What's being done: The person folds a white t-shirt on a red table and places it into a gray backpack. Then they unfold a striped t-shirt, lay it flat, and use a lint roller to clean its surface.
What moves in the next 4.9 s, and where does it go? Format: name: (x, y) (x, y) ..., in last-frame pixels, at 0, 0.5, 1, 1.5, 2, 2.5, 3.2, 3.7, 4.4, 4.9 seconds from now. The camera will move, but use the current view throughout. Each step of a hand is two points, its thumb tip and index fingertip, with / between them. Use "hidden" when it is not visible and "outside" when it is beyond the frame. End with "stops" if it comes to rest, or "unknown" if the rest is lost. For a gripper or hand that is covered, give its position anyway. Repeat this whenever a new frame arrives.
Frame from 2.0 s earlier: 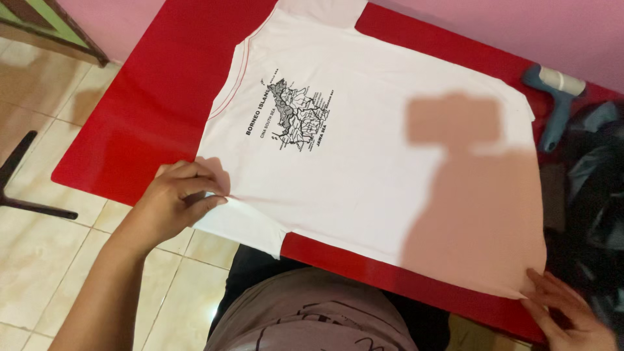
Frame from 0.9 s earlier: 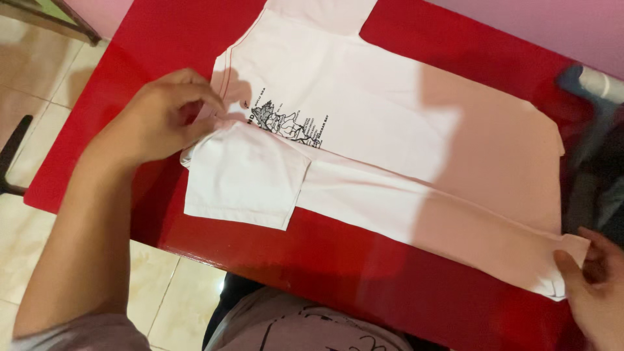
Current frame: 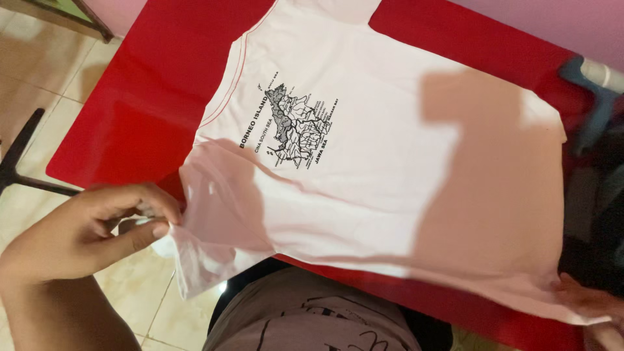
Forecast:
white printed t-shirt: (375, 171) (374, 174) (377, 144) (379, 143) (374, 145) (374, 148) (386, 146) (399, 155) (392, 154) (380, 144)
left hand: (162, 230)/(174, 222) (149, 225)/(169, 208) (195, 87)/(187, 64) (199, 141)/(196, 122) (193, 143)/(186, 125) (200, 147)/(195, 125) (275, 91)/(281, 69) (241, 164)/(253, 151) (240, 151)/(237, 141) (294, 168)/(290, 118)
right hand: (563, 296)/(559, 289) (574, 300)/(571, 289) (585, 260)/(612, 247) (579, 260)/(593, 248) (573, 260)/(574, 254) (555, 267)/(551, 260) (315, 216)/(297, 192) (303, 182)/(321, 119) (311, 185)/(296, 159) (418, 202)/(437, 162)

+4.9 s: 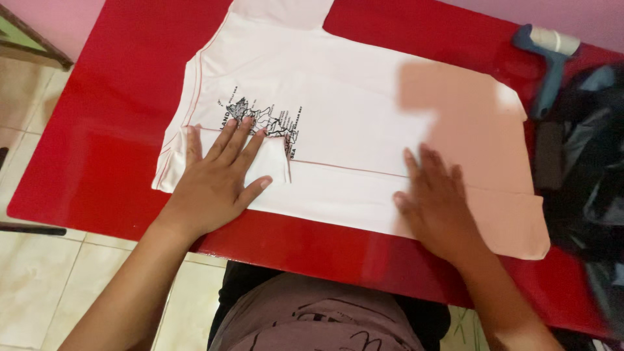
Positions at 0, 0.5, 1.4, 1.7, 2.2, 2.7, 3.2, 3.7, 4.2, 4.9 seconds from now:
white printed t-shirt: (356, 141) (352, 145) (352, 162) (351, 160) (355, 162) (339, 168) (338, 171) (333, 169) (331, 164) (360, 168)
left hand: (269, 178)/(259, 129) (250, 24)/outside (201, 75)/(196, 70) (210, 131)/(204, 119) (210, 138)/(206, 131) (202, 158)/(195, 150) (204, 156)/(182, 162) (206, 154)/(182, 149) (275, 169)/(271, 127) (206, 140)/(189, 116)
right hand: (397, 195)/(410, 153) (497, 116)/(498, 90) (528, 161)/(544, 151) (532, 192)/(533, 172) (545, 197)/(557, 192) (527, 172)/(539, 167) (535, 145)/(541, 146) (525, 137)/(527, 144) (560, 145)/(573, 126) (358, 161)/(356, 142)

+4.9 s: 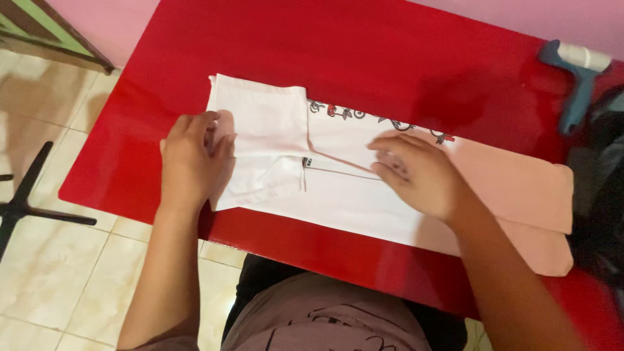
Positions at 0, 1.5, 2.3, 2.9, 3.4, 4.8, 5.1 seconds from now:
white printed t-shirt: (375, 175) (353, 172) (347, 193) (398, 205) (360, 180) (322, 152) (322, 155)
left hand: (229, 141)/(216, 118) (286, 140)/(276, 105) (449, 167)/(458, 151) (534, 173)/(552, 168) (460, 140)/(478, 142) (419, 216)/(440, 165) (421, 212)/(438, 156)
right hand: (374, 168)/(373, 149) (438, 174)/(458, 144) (530, 256)/(570, 254) (546, 264)/(562, 257) (439, 247)/(458, 219) (416, 243)/(417, 222) (431, 239)/(426, 226)

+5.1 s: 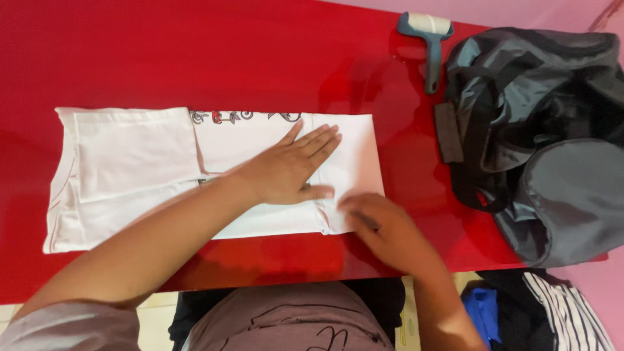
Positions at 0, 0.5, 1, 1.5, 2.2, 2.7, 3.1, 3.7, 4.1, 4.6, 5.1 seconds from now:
white printed t-shirt: (219, 168) (225, 164) (243, 176) (246, 171) (298, 159) (303, 174) (322, 202) (340, 222) stops
gray backpack: (541, 137) (541, 137) (541, 137) (541, 137) (541, 137) (541, 137) (541, 137) (583, 121) (557, 126) (567, 142) (563, 134)
left hand: (335, 197)/(337, 137) (323, 211)/(318, 133) (117, 175)/(75, 138) (93, 186)/(69, 172) (174, 120)/(191, 101) (325, 124)/(324, 91) (336, 159)/(334, 111) (523, 134)/(548, 133) (510, 105)/(517, 88) (504, 83)/(521, 52) (497, 170)/(516, 137)
right hand: (350, 220)/(342, 209) (336, 149)/(342, 118) (292, 167)/(302, 124) (235, 192)/(237, 148) (202, 169)/(216, 121) (351, 189)/(375, 146) (405, 184)/(414, 153) (573, 160)/(597, 127) (548, 158)/(553, 147) (602, 217)/(611, 199) (545, 143)/(551, 117)

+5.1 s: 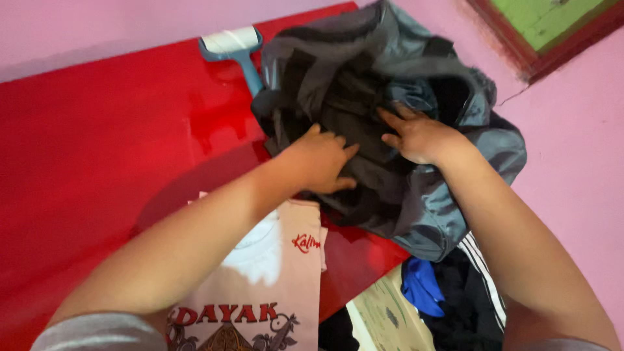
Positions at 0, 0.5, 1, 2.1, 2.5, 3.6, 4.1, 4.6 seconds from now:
white printed t-shirt: (255, 283) (255, 283) (262, 298) (377, 154) (390, 137) (376, 148) (373, 129) (346, 121)
gray backpack: (390, 127) (380, 142) (395, 161) (395, 161) (395, 161) (408, 135) (409, 121) (397, 118)
left hand: (352, 189)/(355, 148) (300, 191)/(298, 160) (242, 275)/(235, 243) (364, 120)/(384, 38) (395, 98)/(390, 63) (319, 168)/(306, 143) (343, 154)/(336, 144) (347, 156)/(317, 147)
right hand: (385, 136)/(380, 109) (396, 145)/(401, 104) (297, 308)/(319, 248) (440, 184)/(471, 117) (428, 150)/(454, 97) (378, 124)/(372, 90) (358, 83)/(352, 62) (328, 102)/(327, 78)

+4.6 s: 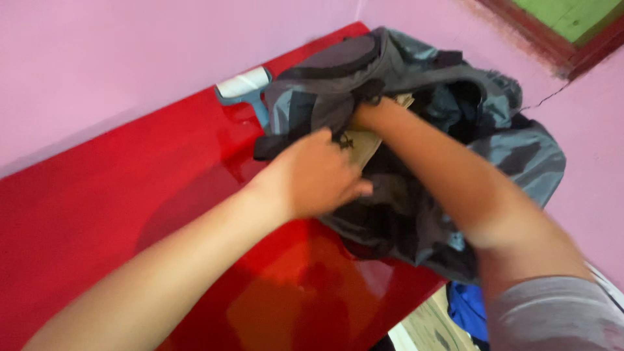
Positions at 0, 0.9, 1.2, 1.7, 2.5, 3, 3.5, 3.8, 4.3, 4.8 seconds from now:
white printed t-shirt: (363, 144) (360, 134) (363, 143) (360, 143) (412, 143) stops
gray backpack: (409, 156) (410, 169) (417, 167) (403, 163) (426, 188) stops
black-and-white striped t-shirt: outside outside outside outside outside outside outside (618, 300) outside outside
left hand: (360, 194)/(330, 185) (331, 166)/(320, 123) (345, 182)/(339, 110) (350, 188)/(331, 183) (374, 207)/(375, 193) (542, 319)/(547, 306) outside/(606, 346) (499, 337)/(529, 302) outside (542, 339)/(582, 300)
right hand: (342, 130)/(340, 105) (359, 106)/(367, 100) (362, 116)/(364, 112) (378, 132)/(380, 115) (434, 180)/(427, 140) outside outside outside/(623, 340) outside (601, 343)/outside

